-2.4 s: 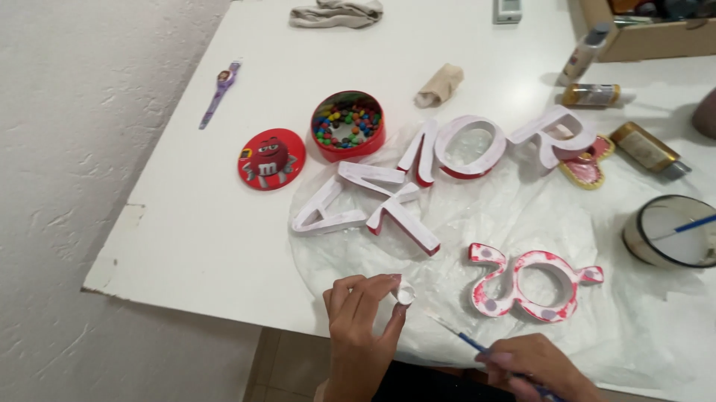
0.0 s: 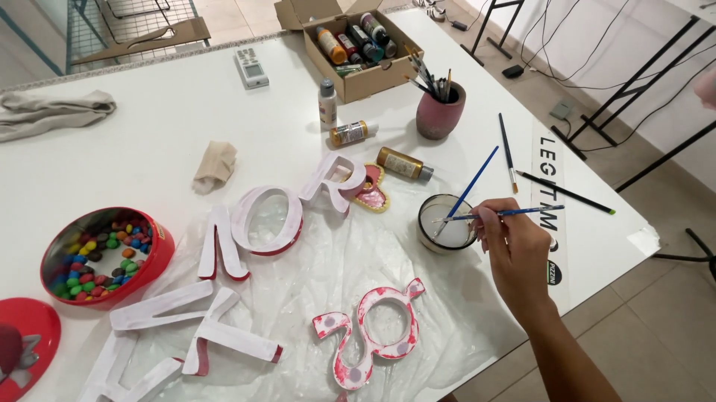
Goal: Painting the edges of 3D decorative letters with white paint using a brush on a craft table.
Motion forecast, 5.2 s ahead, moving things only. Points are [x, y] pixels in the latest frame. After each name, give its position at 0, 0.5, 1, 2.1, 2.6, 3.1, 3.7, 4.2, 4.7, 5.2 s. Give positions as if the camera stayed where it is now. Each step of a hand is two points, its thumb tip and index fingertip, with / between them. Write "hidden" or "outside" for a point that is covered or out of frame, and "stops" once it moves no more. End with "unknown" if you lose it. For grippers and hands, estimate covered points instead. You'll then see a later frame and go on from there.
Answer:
blue paintbrush with white paint stains: [490, 214] [535, 241] [458, 271] [443, 256] [433, 258] [454, 261] [439, 266] [424, 251] [425, 257] [439, 269]
right hand: [488, 210]/[479, 217] [535, 238]/[508, 236] [447, 272]/[436, 271] [427, 262]/[420, 268] [412, 269]/[404, 273] [437, 266]/[423, 271] [418, 275]/[408, 281] [402, 269]/[394, 277] [403, 270]/[398, 277] [417, 276]/[413, 277]

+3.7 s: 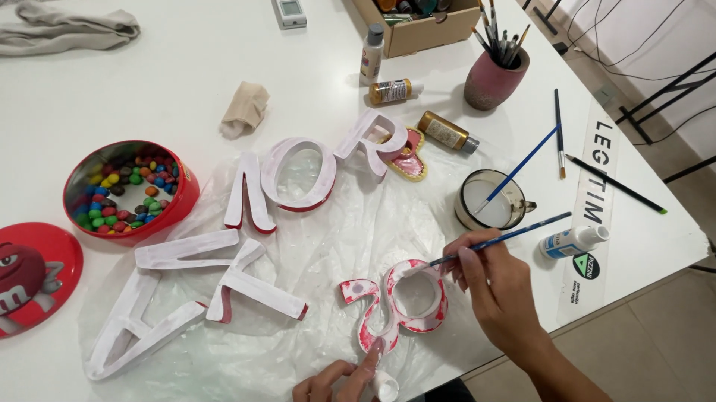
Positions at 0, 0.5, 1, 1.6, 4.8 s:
blue paintbrush with white paint stains: [488, 243] [474, 226] [473, 232] [489, 246] [558, 307]
right hand: [464, 250]/[450, 255] [447, 241]/[435, 249] [448, 243]/[439, 249] [463, 251]/[456, 251] [513, 285]/[492, 277]

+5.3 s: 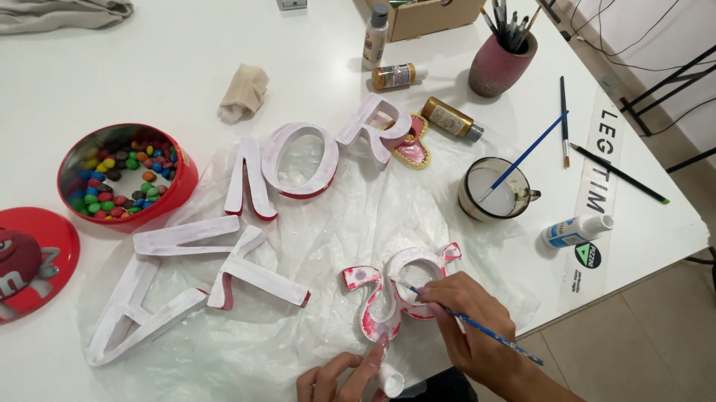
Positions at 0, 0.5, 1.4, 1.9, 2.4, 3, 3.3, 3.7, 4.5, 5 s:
blue paintbrush with white paint stains: [470, 322] [489, 339] [510, 344] [497, 337] [524, 335] [568, 315] [561, 304] [450, 401] [539, 354] [539, 312]
small white paint bottle cap: [392, 382] [392, 382] [393, 380] [392, 381] [392, 380] [392, 380] [381, 375] [378, 372] [386, 372] [396, 368]
left hand: [370, 383]/[378, 347] [369, 379]/[378, 352] [375, 382]/[380, 345] [373, 381]/[379, 346] [374, 377]/[380, 344] [370, 381]/[381, 342] [370, 375]/[368, 359] [365, 369]/[367, 361] [367, 365]/[376, 362] [369, 370]/[384, 356]
right hand: [427, 304]/[422, 297] [440, 315]/[431, 310] [458, 327]/[450, 324] [450, 317]/[443, 313] [479, 309]/[470, 310] [525, 296]/[508, 298] [543, 299]/[520, 292] outside/[435, 398] [513, 356]/[488, 347] [502, 307]/[484, 305]

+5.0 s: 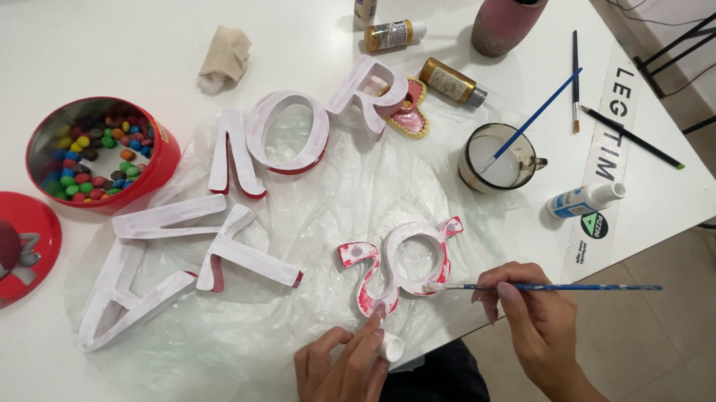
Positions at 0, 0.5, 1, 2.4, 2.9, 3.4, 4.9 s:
blue paintbrush with white paint stains: [543, 287] [557, 278] [526, 293] [538, 262] [547, 246] [495, 348] [539, 274]
left hand: [364, 350]/[379, 336] [366, 346]/[380, 334] [367, 344]/[380, 334] [378, 345]/[379, 335] [372, 345]/[379, 332] [370, 349]/[380, 331] [370, 342]/[383, 331]
right hand: [503, 282]/[484, 281] [509, 275]/[493, 279] [482, 289]/[467, 293] [501, 266]/[479, 276] [511, 248]/[490, 258] [460, 300]/[467, 306] [490, 273]/[475, 279]

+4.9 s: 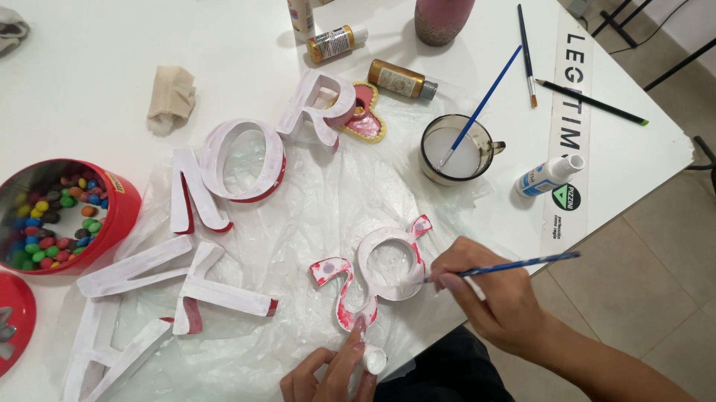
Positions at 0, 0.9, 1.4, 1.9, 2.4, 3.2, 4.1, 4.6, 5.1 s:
blue paintbrush with white paint stains: [492, 268] [481, 326] [472, 271] [487, 296] [509, 272] [441, 222] [466, 229] [562, 135] [522, 131]
small white paint bottle cap: [375, 358] [374, 361] [373, 361] [373, 361] [373, 360] [373, 361] [374, 362] [369, 373] [366, 375]
left hand: [352, 356]/[361, 345] [355, 362]/[363, 343] [360, 363]/[363, 343] [361, 362]/[356, 337] [358, 361]/[351, 348] [363, 361]/[357, 333] [366, 360]/[360, 335] [349, 364]/[363, 356] [333, 388]/[347, 359]
right hand: [444, 275]/[434, 282] [436, 299]/[433, 293] [433, 260]/[430, 257] [447, 288]/[445, 285] [468, 284]/[454, 288] [409, 241]/[398, 239] [428, 235]/[424, 231] [519, 138]/[515, 145] [485, 139]/[482, 144]

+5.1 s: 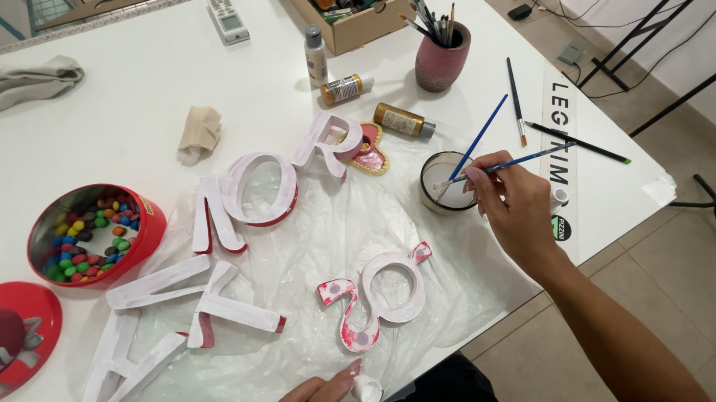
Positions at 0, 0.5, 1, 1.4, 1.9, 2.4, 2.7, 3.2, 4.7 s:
blue paintbrush with white paint stains: [506, 164] [491, 360] [445, 391] [506, 285] [506, 222] [502, 221] [503, 229] [508, 224] [507, 246]
small white paint bottle cap: [367, 390] [351, 381] [356, 377] [366, 377] [372, 373] stops
left hand: outside/[348, 373] [344, 379]/[340, 370] [347, 372]/[344, 368] [353, 373]/[355, 369] [360, 375]/[360, 362] stops
right hand: [474, 170]/[472, 174] [460, 362]/[441, 364] [403, 394]/[386, 389] [471, 293]/[447, 287] [471, 232]/[462, 249] [466, 232]/[457, 244] [462, 239]/[455, 249] [466, 233]/[457, 243] [463, 243]/[458, 244]

